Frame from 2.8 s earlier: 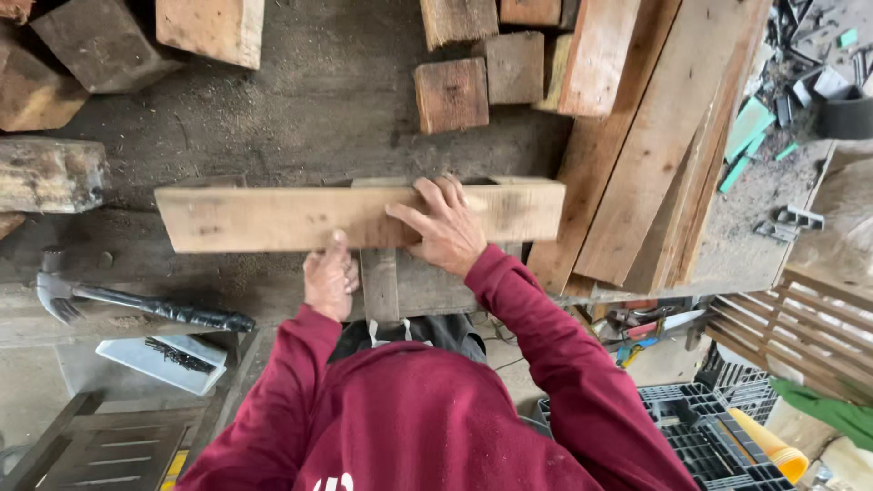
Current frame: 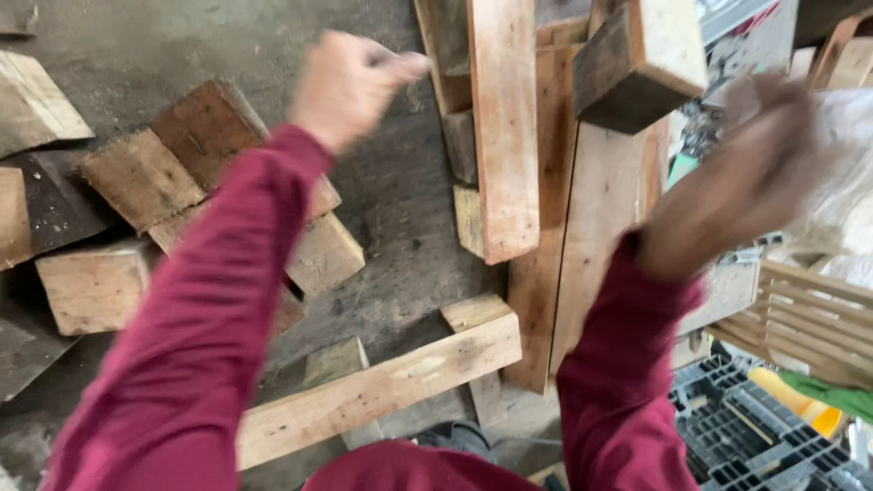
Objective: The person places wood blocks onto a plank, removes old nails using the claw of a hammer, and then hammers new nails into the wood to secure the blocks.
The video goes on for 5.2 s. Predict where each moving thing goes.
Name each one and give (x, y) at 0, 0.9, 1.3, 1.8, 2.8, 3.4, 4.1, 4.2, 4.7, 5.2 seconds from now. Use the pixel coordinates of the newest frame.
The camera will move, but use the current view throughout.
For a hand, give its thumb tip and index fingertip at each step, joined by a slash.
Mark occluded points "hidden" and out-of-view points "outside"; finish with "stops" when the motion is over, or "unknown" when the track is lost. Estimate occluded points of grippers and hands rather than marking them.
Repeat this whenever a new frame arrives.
plank with gray and tan blocks attached: (644, 57) outside outside (583, 100) (553, 56) (472, 56) (510, 76) (515, 91) (511, 154) (511, 63)
pinkish plank with blocks attached: (502, 109) (487, 79) (476, 78) (482, 106) (485, 115) (479, 115) (469, 115) stops
left hand: (418, 58)/(389, 80) (477, 40)/(480, 52) (466, 55)/(451, 81) (471, 47)/(457, 95) (464, 60)/(461, 82) (444, 37)/(434, 13) (464, 40)/(450, 37) (447, 77)/(443, 78) (466, 212)/(459, 204) (429, 320)/(437, 296)
right hand: (705, 144)/(735, 112) outside outside (581, 123)/(647, 59) (532, 120)/(563, 45) (455, 210)/(465, 158) (504, 260)/(510, 192) (502, 268)/(522, 194) (501, 255)/(578, 219) (505, 322)/(552, 305)

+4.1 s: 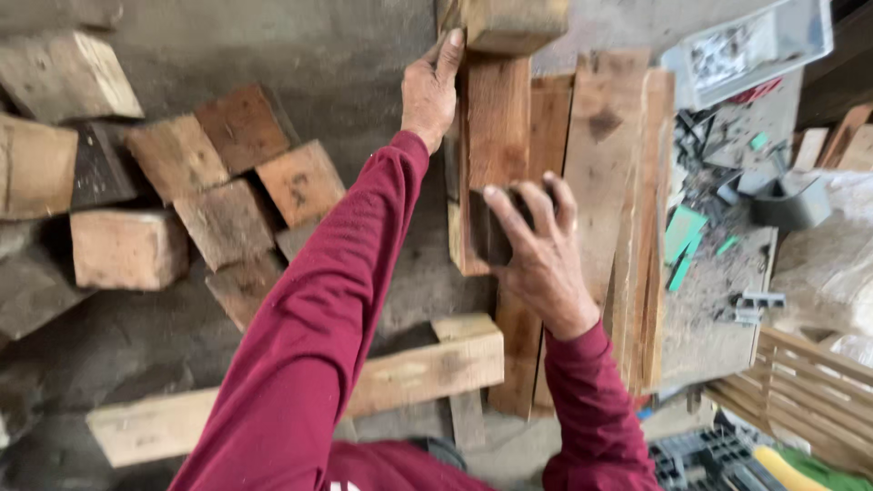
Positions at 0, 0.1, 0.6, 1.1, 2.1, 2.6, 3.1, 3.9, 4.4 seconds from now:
pale plank with three blocks attached: (348, 386) (348, 386) (348, 386) (348, 386) (319, 229) (398, 135) (401, 79) (419, 55) (413, 120)
plank with gray and tan blocks attached: (502, 75) (501, 88) (498, 148) (506, 69) stops
left hand: (457, 37)/(448, 34) (440, 72)/(439, 73) (452, 205)/(448, 198) (404, 306)/(415, 284) (360, 380)/(327, 334) (389, 156)/(343, 42) (387, 71)/outside (407, 2)/(392, 8) (354, 30)/(368, 44)
right hand: (482, 254)/(489, 187) (478, 261)/(499, 189) (481, 249)/(555, 218) (479, 314)/(522, 300) (445, 388)/(423, 329) (429, 159)/(372, 154) (428, 253)/(398, 245) (433, 192)/(422, 201) (408, 224)/(393, 214)

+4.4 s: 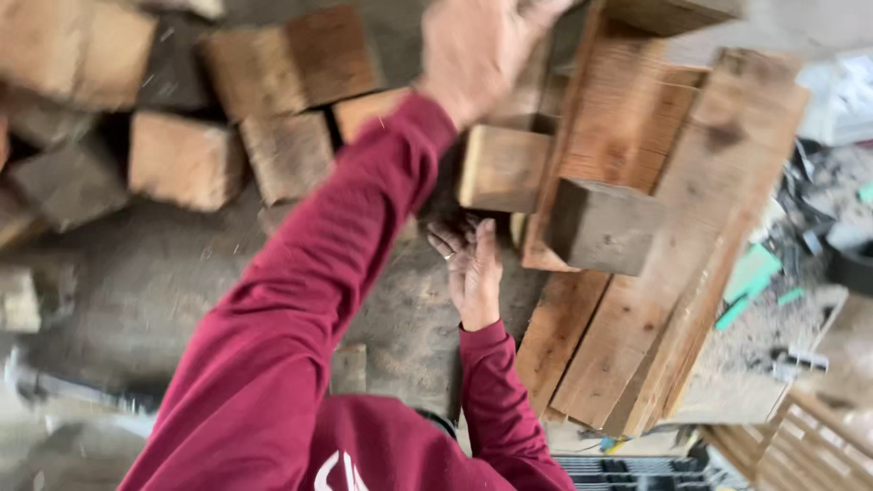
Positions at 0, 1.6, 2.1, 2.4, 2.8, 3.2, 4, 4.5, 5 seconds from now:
reddish-brown wood block: (277, 218) (371, 309) (390, 324) (276, 352) (279, 349) (306, 342) (418, 328) (390, 372) (342, 382)
rough gray-brown wood block: (288, 155) (328, 261) (329, 301) (209, 345) (228, 345) stops
orange-tan wood block: (255, 71) (275, 225) (260, 298) (130, 360) (131, 359) (138, 353) stops
bunch of dark nails: hidden hidden hidden hidden hidden hidden hidden (280, 435) (85, 396)
right hand: (483, 225)/(466, 210) (380, 326)/(381, 316) (403, 336)/(408, 326) (282, 370)/(302, 352) (274, 383)/(283, 338) (304, 369)/(307, 335) (402, 356)/(438, 328) (392, 405)/(385, 366) (342, 416)/(339, 384)

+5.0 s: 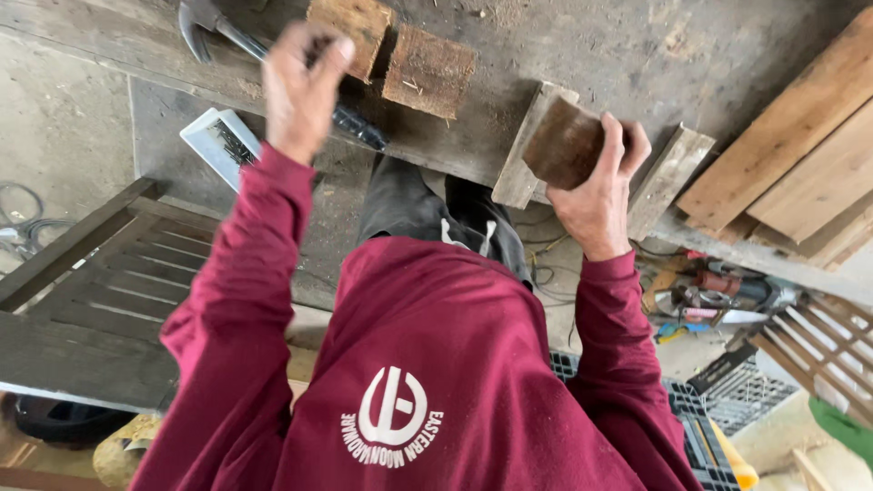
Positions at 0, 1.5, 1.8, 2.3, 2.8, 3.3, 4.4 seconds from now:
reddish-brown wood block: (563, 143) (602, 161) (647, 188) (658, 153) (651, 167) stops
rough gray-brown wood block: (428, 71) (437, 80) (552, 119) (556, 141) (480, 127) (233, 37) (425, 78)
orange-tan wood block: (351, 27) (351, 27) (351, 27) (351, 27) (351, 27) (321, 29) (483, 99)
left hand: (350, 51)/(337, 41) (412, 106)/(431, 18) (516, 161)/(540, 63) (533, 184)/(544, 96) (462, 167)/(458, 78) (253, 103)/outside (402, 108)/(419, 18)
right hand: (556, 179)/(608, 118) (585, 192)/(649, 143) (628, 213)/(704, 170) (651, 190)/(703, 127) (625, 209)/(715, 144) (322, 92)/outside (467, 133)/(486, 55)

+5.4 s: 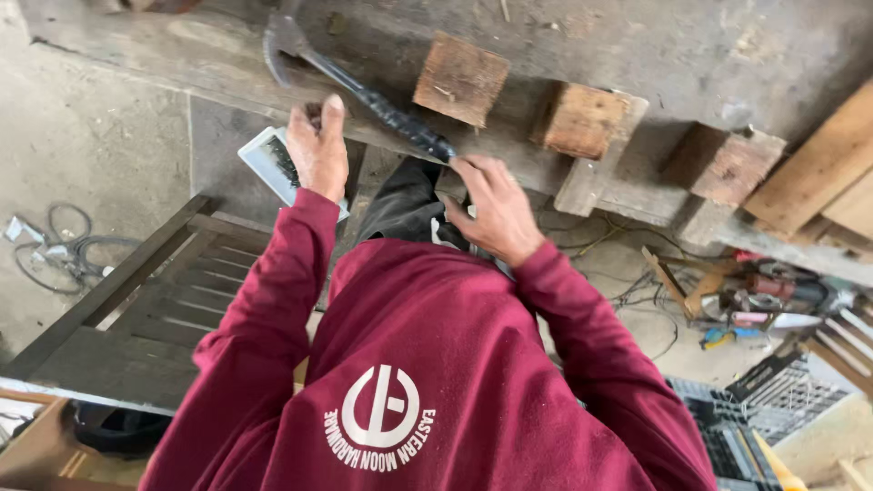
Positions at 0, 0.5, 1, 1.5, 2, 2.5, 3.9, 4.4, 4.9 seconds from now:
reddish-brown wood block: (723, 165) (723, 165) (723, 165) (723, 165) (723, 165) (723, 165) hidden (735, 193) (736, 190)
claw hammer with black handle: (357, 90) (356, 82) (730, 273) (862, 163) (830, 197) stops
long plain wooden plank: (853, 207) (853, 207) (853, 207) (853, 207) outside outside (608, 130) (620, 134) (615, 128)
left hand: (337, 96)/(332, 104) (390, 105)/(385, 122) (681, 256)/(689, 215) (726, 219)/(773, 123) outside outside (713, 231)/(786, 151) (699, 217)/(760, 149) (695, 218)/(748, 150)
right hand: (449, 202)/(459, 157) (409, 202)/(430, 162) (645, 278)/(658, 281) (785, 214)/(810, 201) outside (835, 271)/outside (709, 219)/(789, 183) (704, 208)/(791, 168) (712, 203)/(786, 164)

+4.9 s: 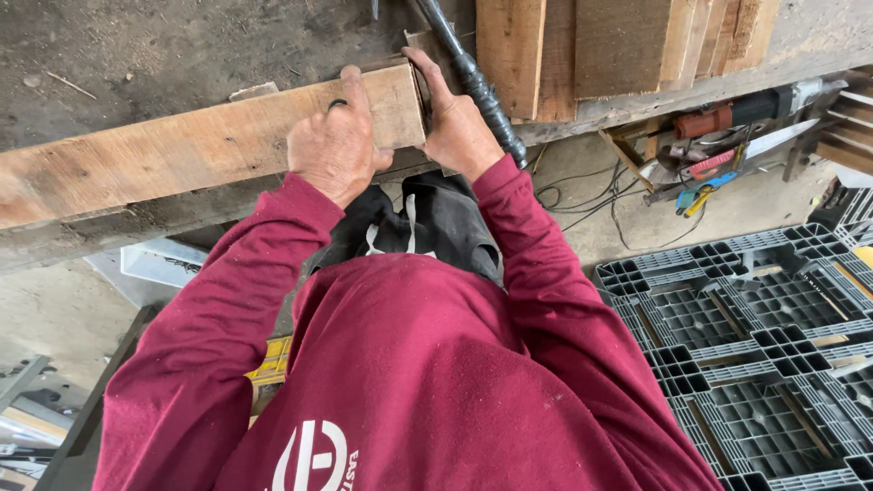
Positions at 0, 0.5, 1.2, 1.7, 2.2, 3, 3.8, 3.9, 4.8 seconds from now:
claw hammer with black handle: (453, 52) (453, 52) (453, 52) (440, 58) (441, 39) (421, 205) (460, 184) (458, 185) (445, 185)
long plain wooden plank: (205, 146) (200, 148) (211, 151) (182, 138) stops
bunch of dark nails: hidden hidden hidden (310, 122) (332, 151) (344, 101) (344, 104) (352, 103) (374, 81)
left hand: (389, 157)/(346, 69) (395, 150)/(348, 65) (396, 151)/(347, 66) (338, 119)/(335, 105) (322, 129)/(342, 104) (338, 76)/(354, 81) (383, 96)/(375, 83) (388, 92)/(381, 81) (400, 77)/(399, 66)
right hand: (407, 127)/(415, 45) (396, 132)/(416, 46) (397, 142)/(413, 55) (454, 131)/(477, 63) (474, 109)/(494, 71) (396, 251)/(407, 240) (443, 245)/(449, 227) (446, 246)/(453, 226) (433, 232)/(442, 228)

